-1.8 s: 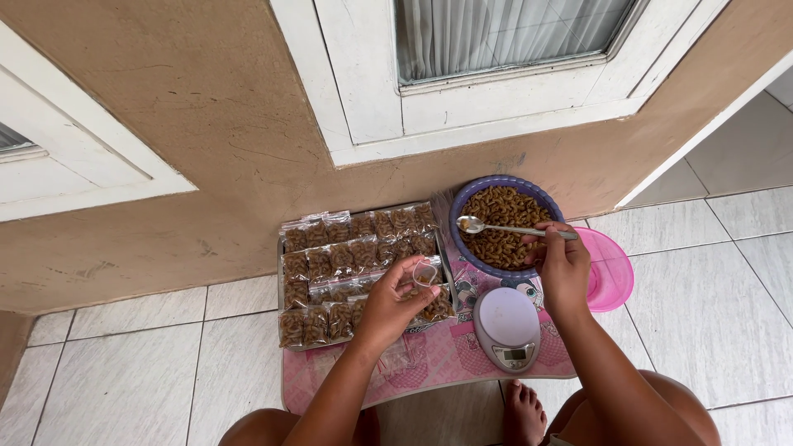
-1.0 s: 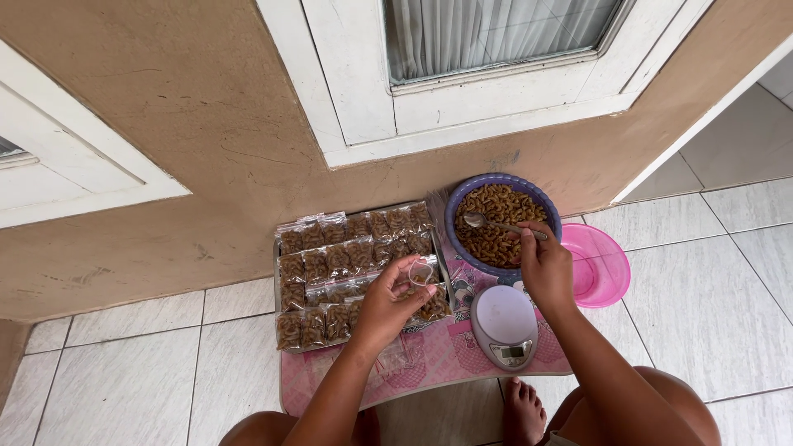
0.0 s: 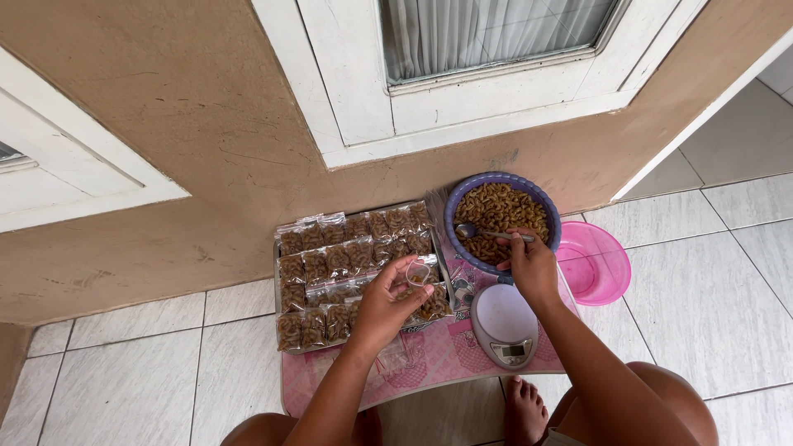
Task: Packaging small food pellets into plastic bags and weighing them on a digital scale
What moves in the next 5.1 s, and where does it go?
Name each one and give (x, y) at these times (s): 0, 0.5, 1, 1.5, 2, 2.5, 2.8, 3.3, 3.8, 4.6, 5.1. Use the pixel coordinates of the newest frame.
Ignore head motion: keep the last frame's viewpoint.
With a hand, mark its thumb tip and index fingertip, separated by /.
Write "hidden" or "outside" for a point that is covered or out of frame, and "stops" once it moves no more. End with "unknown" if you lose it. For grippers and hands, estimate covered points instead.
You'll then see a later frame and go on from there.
long metal spoon: (493, 234) (502, 231) (481, 251) (501, 223) (490, 232) (489, 234) (495, 234) (502, 231) (476, 257) (490, 234) (493, 234)
right hand: (516, 237)/(506, 234) (534, 234)/(521, 231) (526, 249)/(508, 248) (530, 231)/(518, 224) (509, 238)/(495, 234) (510, 239)/(494, 238) (526, 237)/(511, 235) (544, 228)/(526, 227) (509, 266)/(493, 259) (507, 238)/(497, 235) (506, 238)/(494, 237)

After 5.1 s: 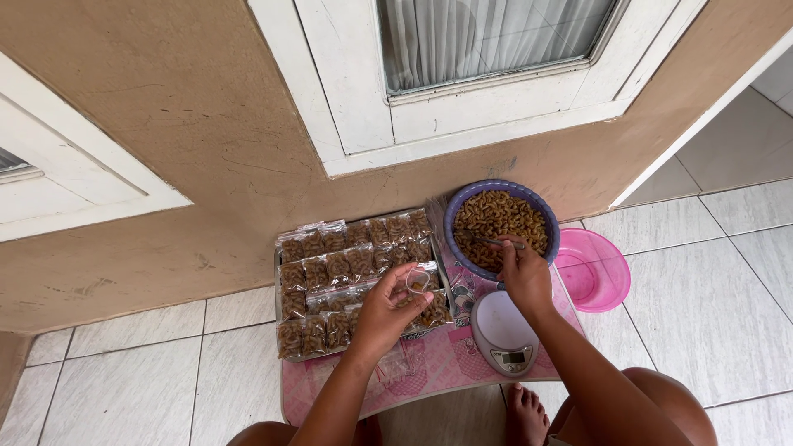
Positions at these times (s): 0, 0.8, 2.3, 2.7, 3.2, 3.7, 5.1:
long metal spoon: (493, 240) (502, 238) (491, 239) (496, 240) (496, 238) (474, 270) (497, 243)
right hand: (506, 244)/(494, 243) (535, 240)/(519, 237) (508, 244)/(497, 241) (518, 243)/(503, 240) (537, 238)/(520, 235) (506, 274)/(489, 266) (524, 247)/(510, 243)

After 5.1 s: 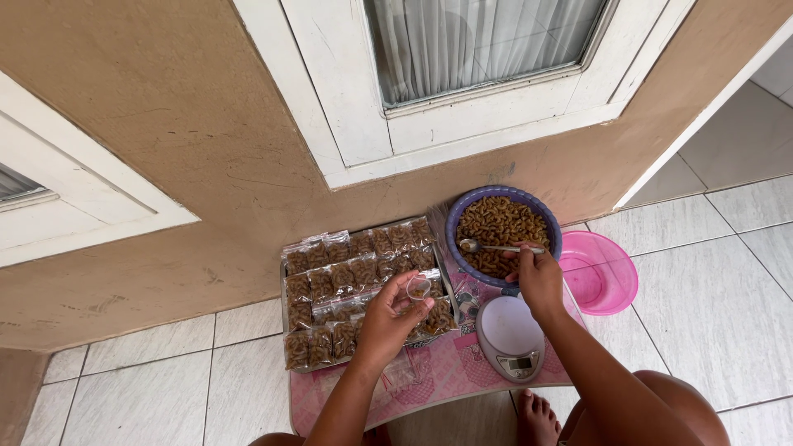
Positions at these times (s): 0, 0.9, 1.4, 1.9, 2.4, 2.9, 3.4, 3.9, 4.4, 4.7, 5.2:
long metal spoon: (499, 248) (470, 281) (501, 238) (498, 244) (493, 245) (490, 246) (495, 243) (499, 245) (507, 238) (481, 256) (491, 238)
left hand: (434, 306)/(418, 276) (433, 307)/(417, 276) (431, 307)/(419, 276) (432, 305)/(418, 276) (430, 304)/(416, 273) (417, 300)/(405, 264) (419, 310)/(408, 275) (416, 306)/(405, 274) (417, 307)/(402, 274) (423, 307)/(410, 275) (421, 308)/(409, 276)
right hand: (526, 252)/(513, 248) (505, 287)/(492, 280) (530, 246)/(523, 238) (513, 249)/(504, 244) (518, 250)/(505, 244) (514, 250)/(501, 247) (515, 244)/(501, 249) (528, 245)/(515, 244) (543, 238)/(528, 236) (524, 252)/(506, 250) (524, 246)/(510, 237)

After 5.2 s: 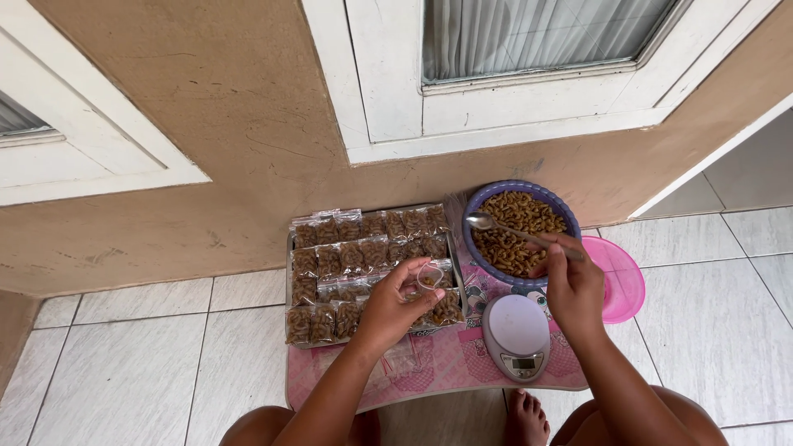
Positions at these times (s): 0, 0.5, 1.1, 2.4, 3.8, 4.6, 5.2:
right hand: (556, 246)/(541, 235) (540, 247)/(524, 244) (562, 243)/(546, 239) (528, 249)/(519, 245) (564, 253)/(544, 248) (541, 244)/(530, 241) (541, 249)/(527, 245)

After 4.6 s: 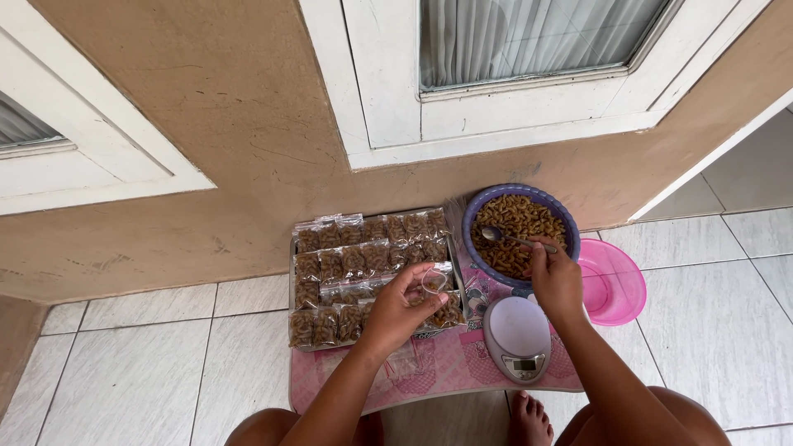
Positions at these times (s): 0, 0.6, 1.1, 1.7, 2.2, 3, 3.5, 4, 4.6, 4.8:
long metal spoon: (517, 240) (512, 245) (514, 246) (517, 242) (495, 259) (512, 244) (514, 245) (510, 248) (515, 246) (520, 245)
right hand: (538, 245)/(527, 242) (539, 251)/(525, 246) (544, 251)/(530, 247) (550, 250)/(536, 246) (543, 263)/(523, 257) (532, 249)/(518, 248) (542, 249)/(529, 244) (532, 252)/(517, 252) (546, 249)/(533, 246) (552, 248)/(537, 243)

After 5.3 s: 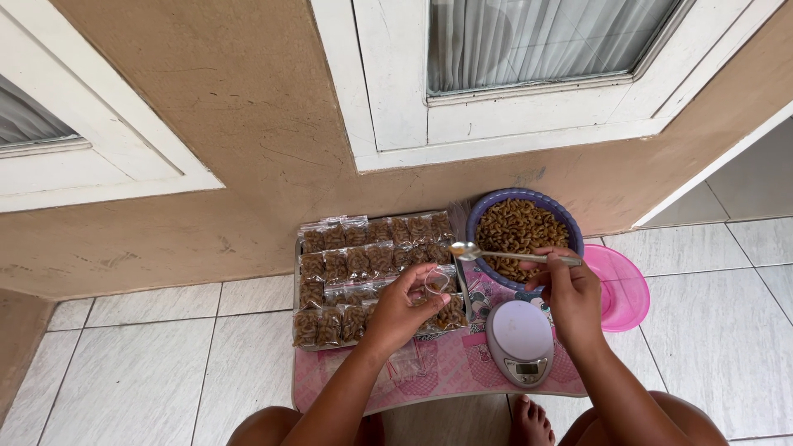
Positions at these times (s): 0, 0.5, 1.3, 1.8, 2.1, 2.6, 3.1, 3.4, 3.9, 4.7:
long metal spoon: (511, 255) (512, 251) (516, 251) (526, 244) (529, 240) (491, 269) (521, 242) (510, 247) stops
right hand: (556, 258)/(536, 252) (548, 262)/(531, 251) (543, 255)/(529, 251) (557, 248)/(542, 245) (567, 246)/(552, 241) (528, 277)/(515, 268) (545, 249)/(533, 244) (530, 253)/(519, 249) stops

